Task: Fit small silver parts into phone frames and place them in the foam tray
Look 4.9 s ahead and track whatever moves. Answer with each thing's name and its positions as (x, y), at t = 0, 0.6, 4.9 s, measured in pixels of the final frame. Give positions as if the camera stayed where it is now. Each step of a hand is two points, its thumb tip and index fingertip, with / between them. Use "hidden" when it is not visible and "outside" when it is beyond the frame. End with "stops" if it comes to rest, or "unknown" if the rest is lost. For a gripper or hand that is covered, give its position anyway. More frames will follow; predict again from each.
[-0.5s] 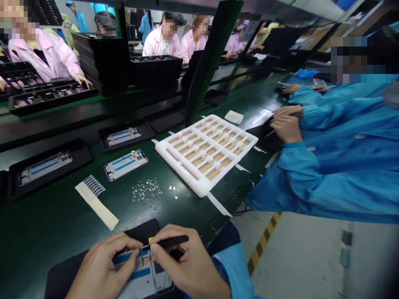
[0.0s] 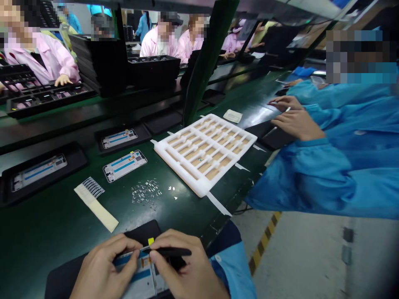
black tweezers: (171, 252) (169, 254) (195, 225)
phone frame with blue strips: (141, 274) (141, 272) (229, 157)
left hand: (139, 249)/(142, 254) (134, 258)/(139, 250) unknown
right hand: (154, 251)/(148, 252) (154, 252)/(145, 253) (201, 217)/(174, 224)

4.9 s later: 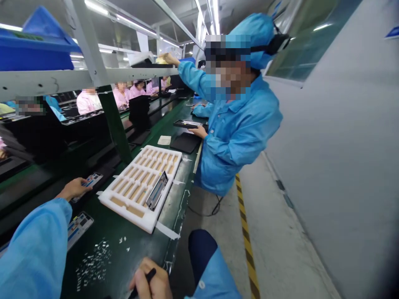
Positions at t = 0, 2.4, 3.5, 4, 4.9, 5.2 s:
black tweezers: (143, 282) (124, 298) outside outside (130, 292) (132, 291)
right hand: (140, 271)/(128, 293) outside outside outside outside (114, 298)/outside

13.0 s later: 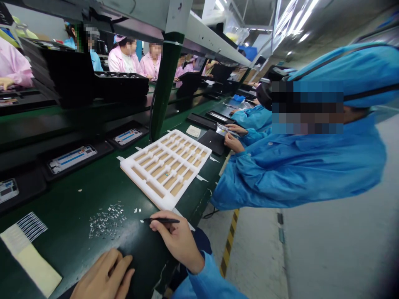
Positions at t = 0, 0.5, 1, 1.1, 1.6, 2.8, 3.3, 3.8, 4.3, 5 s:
black tweezers: (162, 220) (163, 224) (141, 223) (141, 223) hidden (158, 244) (155, 242) (147, 231) (148, 241) (150, 240)
right hand: (151, 220)/(149, 219) (148, 225)/(147, 223) (124, 225)/(129, 231) (128, 224)/(131, 231) (133, 236)/(125, 217) (145, 247)/(138, 242) (142, 244)/(136, 243) (131, 236)/(132, 237) (139, 241)/(132, 239) (139, 239)/(133, 237)

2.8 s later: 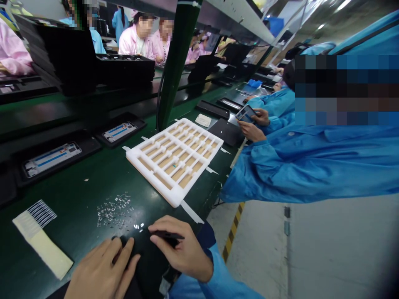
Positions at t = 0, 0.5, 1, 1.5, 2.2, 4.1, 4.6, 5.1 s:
black tweezers: (166, 235) (163, 233) (155, 222) (156, 232) (158, 231) (151, 226) (149, 223) (150, 214)
left hand: (134, 259)/(135, 242) (134, 257)/(136, 240) (133, 255)/(133, 234) stops
right hand: (152, 238)/(146, 233) (150, 235)/(144, 234) (139, 227)/(139, 227) (147, 231)/(139, 229) (147, 230)/(141, 228) (141, 229)/(135, 224) (136, 227)/(132, 221) (134, 217)/(136, 219)

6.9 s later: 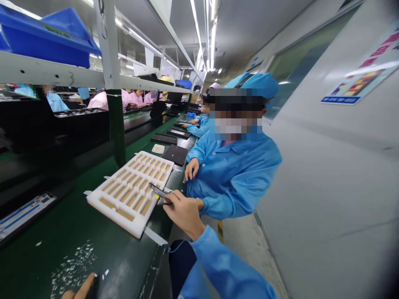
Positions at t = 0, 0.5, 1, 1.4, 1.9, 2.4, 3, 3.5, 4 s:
phone frame with blue strips: (161, 194) outside outside outside outside outside outside stops
right hand: (169, 202)/(165, 203) outside outside outside outside outside outside outside outside

